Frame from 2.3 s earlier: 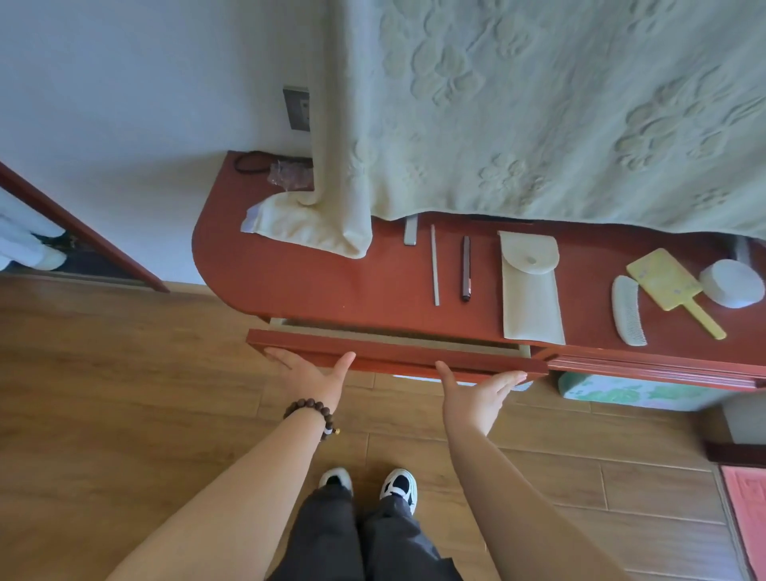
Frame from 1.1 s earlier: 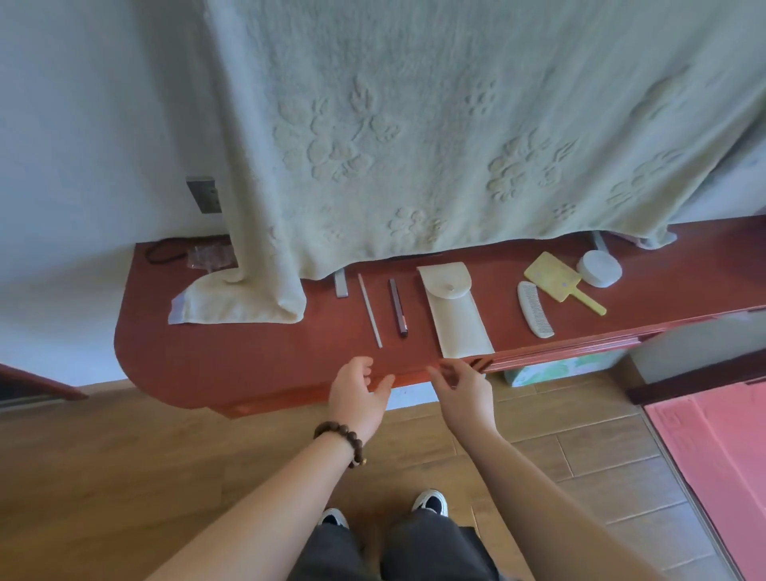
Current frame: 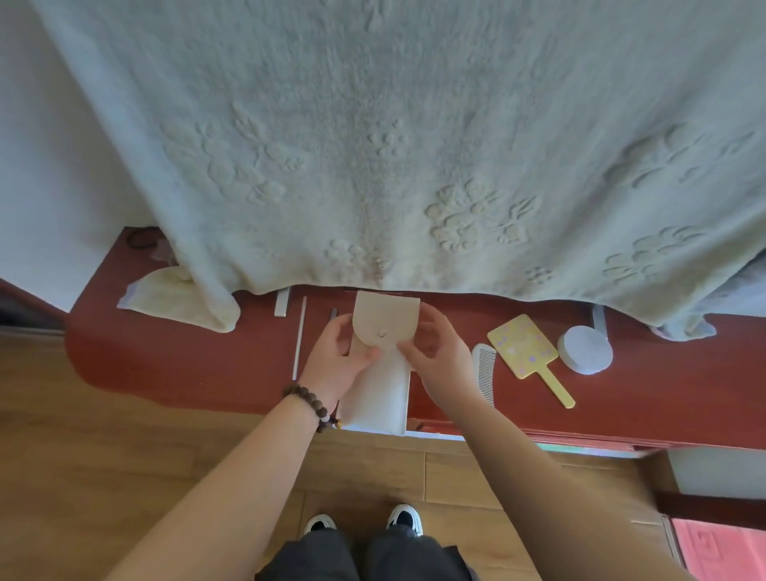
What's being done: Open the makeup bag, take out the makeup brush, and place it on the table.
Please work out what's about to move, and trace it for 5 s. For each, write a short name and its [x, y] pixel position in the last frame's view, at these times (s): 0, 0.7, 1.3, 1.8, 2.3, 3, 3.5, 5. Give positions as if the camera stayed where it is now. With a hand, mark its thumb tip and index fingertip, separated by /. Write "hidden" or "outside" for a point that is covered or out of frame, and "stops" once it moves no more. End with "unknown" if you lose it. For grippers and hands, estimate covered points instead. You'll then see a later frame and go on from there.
cream makeup bag: [381, 363] [350, 369] [342, 378] [333, 382] [309, 403] [281, 402] [312, 396] [301, 399]
makeup brush in clear sleeve: hidden hidden hidden [359, 323] [364, 318] [372, 359] stops
left hand: [386, 348]/[368, 315] [360, 345]/[352, 304] [343, 377]/[340, 329] [341, 370]/[334, 327] [318, 393]/[312, 352] [288, 392]/[273, 357] [321, 384]/[306, 346] [312, 389]/[298, 353]
right hand: [399, 341]/[415, 303] [372, 307]/[366, 295] [392, 257]/[397, 254] [350, 321]/[357, 318] [389, 277]/[389, 281] [379, 306]/[376, 309] [324, 334]/[341, 319] [389, 308]/[404, 301]

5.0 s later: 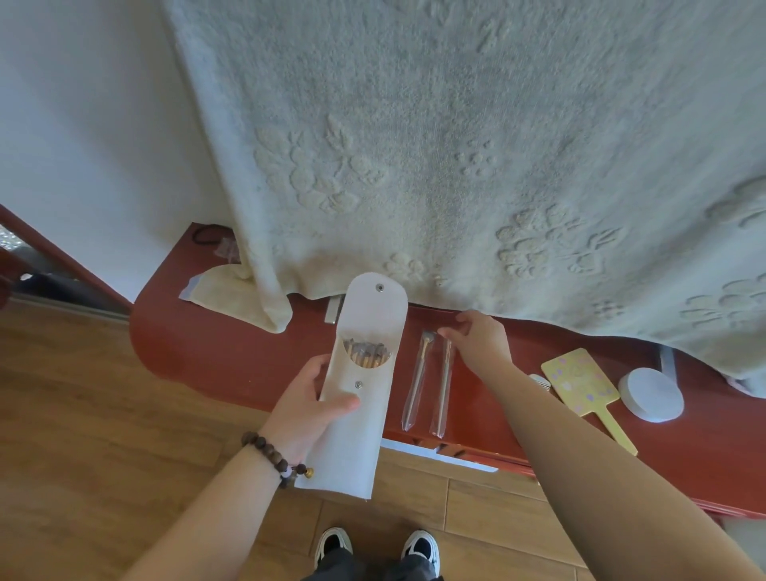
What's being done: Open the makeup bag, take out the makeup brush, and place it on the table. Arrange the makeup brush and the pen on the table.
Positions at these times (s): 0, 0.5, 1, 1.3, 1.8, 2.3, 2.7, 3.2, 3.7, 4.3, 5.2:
cream makeup bag: [353, 411] [388, 400] [418, 381] [427, 382] [459, 398] [493, 396] [492, 388] stops
thin pale pink pen: [350, 333] [350, 333] [350, 333] [350, 333] [350, 333] [350, 333] [350, 333] [350, 333] [333, 322] [336, 334] [321, 345]
small pale pink pen cap: hidden hidden hidden hidden hidden hidden hidden hidden hidden [356, 319] [340, 351]
left hand: [368, 402]/[352, 363] [396, 379]/[395, 351] [420, 337]/[426, 333] [434, 332]/[436, 330] [465, 355]/[471, 351] [483, 373]/[483, 361] [430, 377]/[427, 356] [345, 353]/[340, 337] [350, 341]/[331, 331] [336, 348]/[339, 342] [336, 346]/[326, 347]
right hand: [442, 327]/[456, 321] [446, 299]/[440, 298] [440, 323]/[434, 320] [456, 329]/[437, 325] [494, 369]/[465, 346] [500, 388]/[501, 352] [504, 386]/[504, 357] [483, 380]/[490, 353] [374, 359]/[378, 344] [365, 316]/[366, 308] [345, 339]/[349, 337]

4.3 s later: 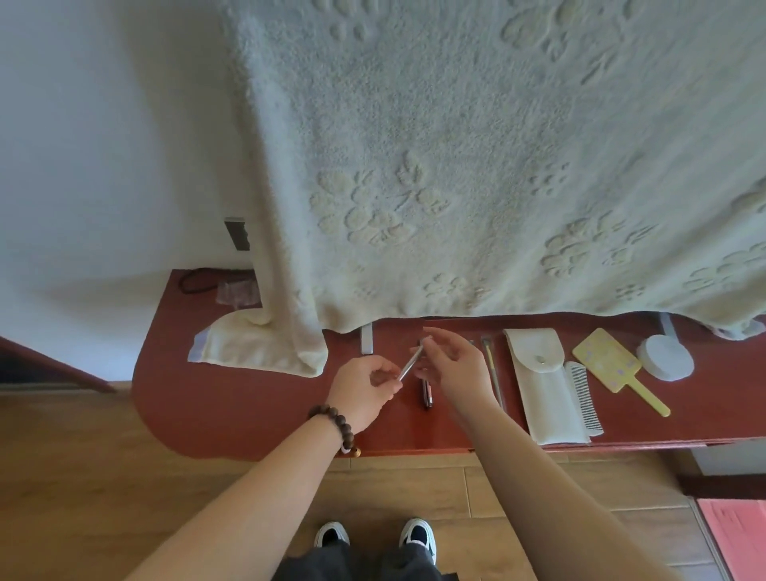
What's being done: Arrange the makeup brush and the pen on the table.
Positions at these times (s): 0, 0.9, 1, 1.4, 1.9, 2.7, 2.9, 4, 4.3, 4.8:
thin pale pink pen: [406, 369] [379, 382] [381, 384] [381, 386] [388, 384] [385, 372] stops
small pale pink pen cap: [420, 349] [400, 384] [399, 387] [398, 389] [397, 383] stops
dark makeup pen: [426, 389] [426, 389] [426, 389] [426, 389] [426, 373] [439, 386] [435, 380] [424, 380] stops
short dark pen cap: hidden hidden hidden hidden hidden [448, 356] [447, 352] [446, 382] stops
left hand: [398, 382]/[399, 374] [388, 378]/[379, 381] [391, 379]/[381, 380] [388, 377]/[374, 375] [391, 370]/[384, 366] [446, 369]/[444, 365] [446, 377]/[445, 376] [438, 376]/[417, 371] [439, 377]/[416, 373] [442, 369]/[428, 365]
right hand: [425, 343]/[421, 334] [397, 369]/[400, 365] [398, 370]/[399, 365] [395, 365]/[404, 366] [422, 371]/[436, 372] [452, 343]/[449, 343] [453, 341]/[447, 341] [442, 370]/[446, 365] [441, 372]/[446, 366] [485, 374]/[477, 371]

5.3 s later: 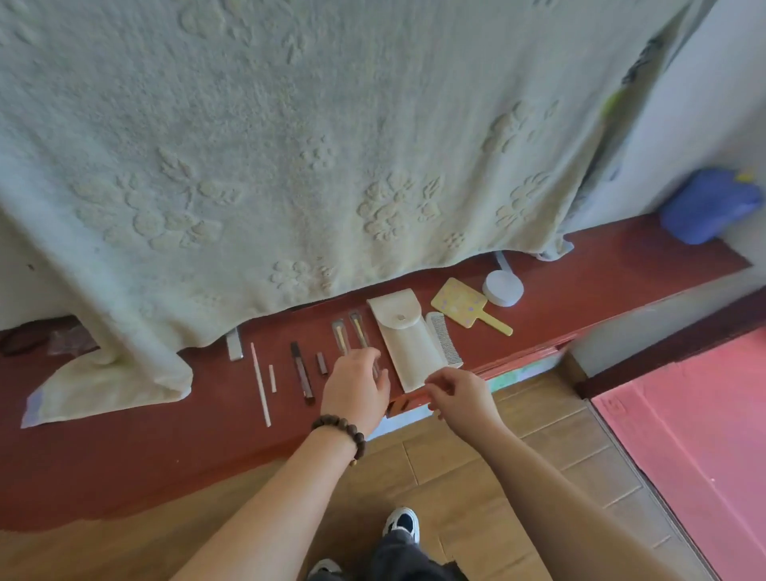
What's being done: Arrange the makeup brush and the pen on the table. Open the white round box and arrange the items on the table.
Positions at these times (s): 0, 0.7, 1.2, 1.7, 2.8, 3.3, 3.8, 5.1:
white comb: [444, 339] [447, 339] [444, 331] [446, 324] [452, 318] stops
white round box: [503, 287] [503, 287] [503, 287] [503, 287] [501, 288] [538, 274] [557, 279] [527, 293]
left hand: [384, 361]/[379, 344] [465, 357]/[448, 335] [470, 355]/[447, 329] [469, 351]/[448, 321] [499, 336]/[479, 309] [559, 297]/[515, 260] [575, 297]/[545, 268] [515, 330]/[475, 296]
right hand: [431, 385]/[426, 386] [502, 330]/[488, 312] [495, 336]/[479, 317] [481, 342]/[471, 311] [500, 301]/[503, 264] [548, 283]/[527, 255] [567, 281]/[551, 263] [506, 269]/[526, 267]

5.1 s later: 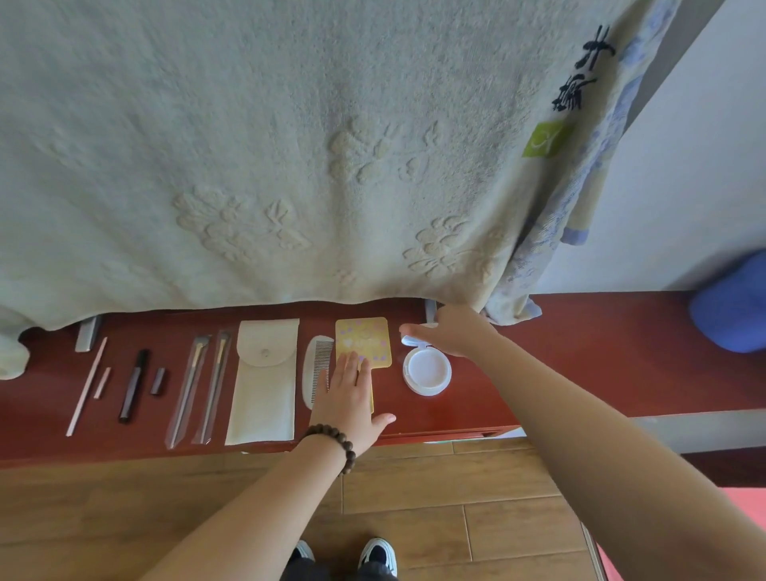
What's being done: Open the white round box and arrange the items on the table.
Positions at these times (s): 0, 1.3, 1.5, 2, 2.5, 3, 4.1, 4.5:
left hand: [395, 405]/[364, 349] [391, 406]/[365, 350] [384, 399]/[363, 350] [310, 405]/[310, 370] [324, 394]/[315, 354] [215, 410]/[204, 370] [214, 432]/[213, 380] [113, 423]/[109, 387]
right hand: [402, 328]/[439, 329] [397, 389]/[447, 318] [402, 385]/[452, 330] [343, 416]/[358, 371] [337, 409]/[364, 361] [242, 411]/[258, 364] [229, 410]/[247, 369] [112, 411]/[142, 364]

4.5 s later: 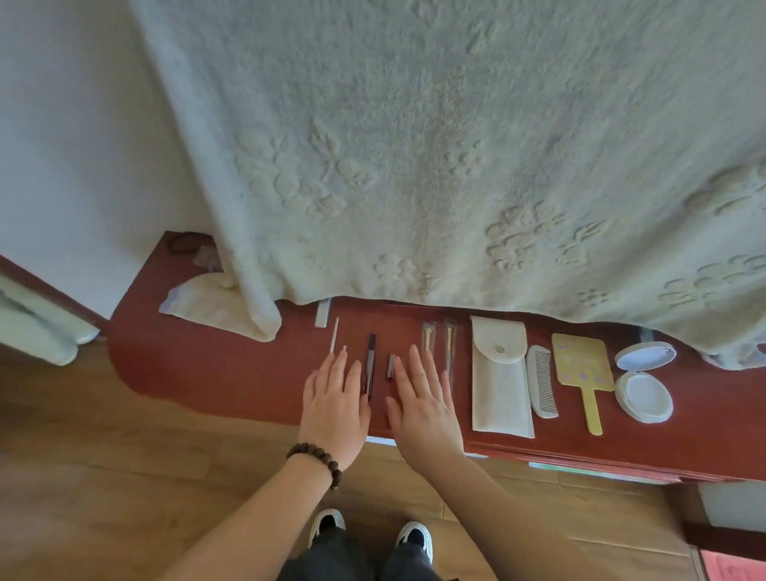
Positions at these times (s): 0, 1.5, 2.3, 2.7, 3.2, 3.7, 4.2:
thin pale pink pen: [333, 341] [362, 345] stops
dark makeup pen: [369, 367] [399, 341] [391, 342] stops
left hand: [365, 399]/[358, 365] [383, 390]/[376, 346] [378, 399]/[367, 354] [371, 399]/[366, 353] [405, 409]/[402, 361] [403, 408]/[395, 359] [416, 397]/[404, 347]
right hand: [392, 391]/[399, 351] [384, 373]/[396, 345] [368, 385]/[388, 352] [363, 379]/[390, 348] [404, 395]/[431, 361] [404, 390]/[432, 355] [480, 406]/[497, 371]

